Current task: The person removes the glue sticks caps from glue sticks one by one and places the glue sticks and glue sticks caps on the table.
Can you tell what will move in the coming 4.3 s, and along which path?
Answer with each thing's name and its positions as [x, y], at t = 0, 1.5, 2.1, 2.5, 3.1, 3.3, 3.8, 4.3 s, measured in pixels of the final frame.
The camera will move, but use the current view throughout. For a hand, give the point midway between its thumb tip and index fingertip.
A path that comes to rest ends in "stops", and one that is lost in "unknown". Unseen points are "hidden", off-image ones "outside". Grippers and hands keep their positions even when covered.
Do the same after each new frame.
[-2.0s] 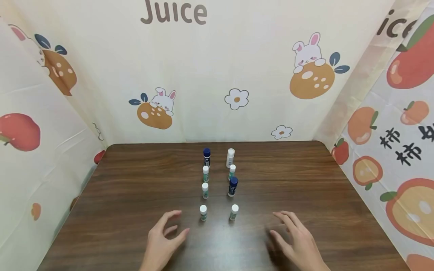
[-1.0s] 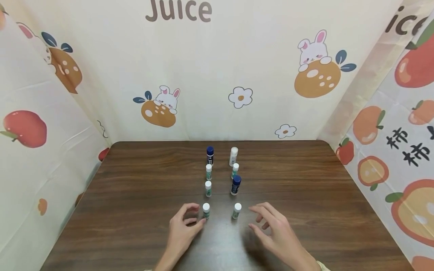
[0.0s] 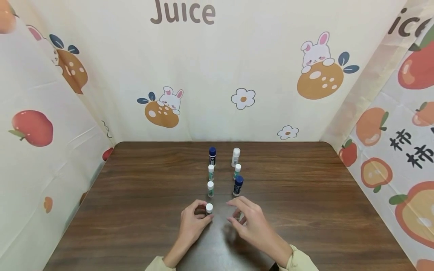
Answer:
green and white glue stick: [208, 212] [204, 208] [203, 211] [203, 210] [202, 210] [202, 209] [199, 206] [193, 198]
white glue stick cap: [210, 207] [215, 205] [214, 208] [214, 208] [217, 206] [219, 206] [223, 210] [231, 215]
left hand: [211, 213] [210, 210] [209, 213] [209, 213] [207, 212] [206, 211] [202, 207] [195, 200]
right hand: [227, 214] [214, 209] [212, 213] [212, 212] [215, 210] [217, 210] [221, 213] [229, 219]

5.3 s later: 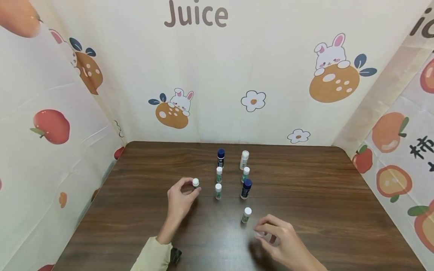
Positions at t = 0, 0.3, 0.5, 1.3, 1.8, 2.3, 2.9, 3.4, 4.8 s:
green and white glue stick: [195, 184] [194, 181] stops
white glue stick cap: [258, 233] [264, 236] [267, 238] [278, 248] [283, 254] stops
left hand: [197, 187] [195, 183] [195, 182] [191, 179] [191, 180] [191, 180] [188, 177] [194, 180] [227, 200]
right hand: [255, 238] [260, 240] [264, 242] [276, 252] [281, 257] [282, 260] [283, 254] [285, 246] [282, 229]

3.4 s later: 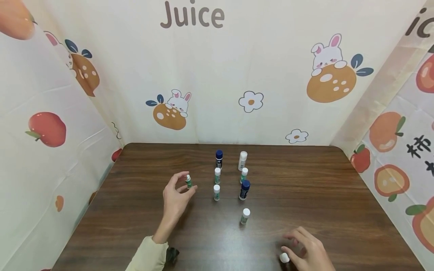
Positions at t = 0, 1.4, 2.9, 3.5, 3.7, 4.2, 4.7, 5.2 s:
left hand: [192, 182] [225, 201] [243, 217] [246, 218] [246, 218] [246, 216] stops
right hand: [284, 247] [280, 230] [264, 219] [259, 216] [257, 215] [254, 213] [252, 212] [247, 214]

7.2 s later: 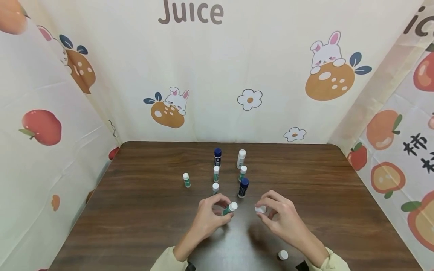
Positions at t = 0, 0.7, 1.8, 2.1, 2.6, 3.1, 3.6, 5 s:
green and white glue stick: [229, 209] [213, 203] [194, 192] [190, 191] [185, 189] stops
white glue stick cap: [260, 209] [269, 215] [285, 229] [289, 232] [292, 238] [294, 242] stops
left hand: [232, 212] [215, 206] [195, 195] [191, 193] [186, 192] [185, 192] [183, 190] [203, 188]
right hand: [257, 214] [266, 220] [283, 233] [287, 236] [290, 243] [291, 247] [290, 243] [291, 231]

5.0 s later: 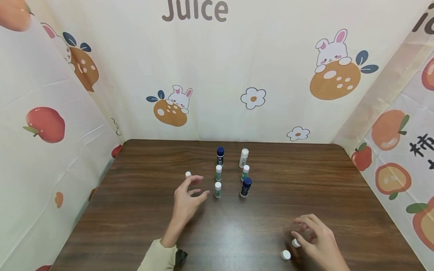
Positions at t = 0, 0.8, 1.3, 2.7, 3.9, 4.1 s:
green and white glue stick: [218, 191] [218, 191] [218, 190] [219, 191] [222, 198] [223, 201]
white glue stick cap: [218, 185] [218, 185] [218, 185] [220, 187] [228, 193] [232, 196]
left hand: [205, 187] [214, 189] [219, 191] [220, 193] [224, 199] [226, 202]
right hand: [295, 232] [286, 225] [282, 222] [267, 212] [256, 204] [253, 203]

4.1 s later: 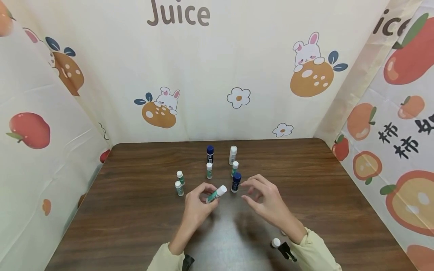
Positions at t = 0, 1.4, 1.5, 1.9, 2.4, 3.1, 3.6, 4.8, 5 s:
green and white glue stick: [214, 196] [218, 199] [218, 199] [219, 200] [220, 202] [218, 201] [214, 199] [192, 200] [188, 200]
white glue stick cap: [222, 190] [230, 194] [231, 194] [232, 195] [232, 198] [235, 195] [238, 194] [257, 199] [260, 200]
left hand: [217, 197] [224, 199] [224, 199] [225, 201] [226, 202] [223, 202] [216, 201] [193, 203] [189, 203]
right hand: [242, 195] [230, 197] [230, 198] [230, 200] [230, 202] [232, 200] [235, 197] [255, 202] [258, 204]

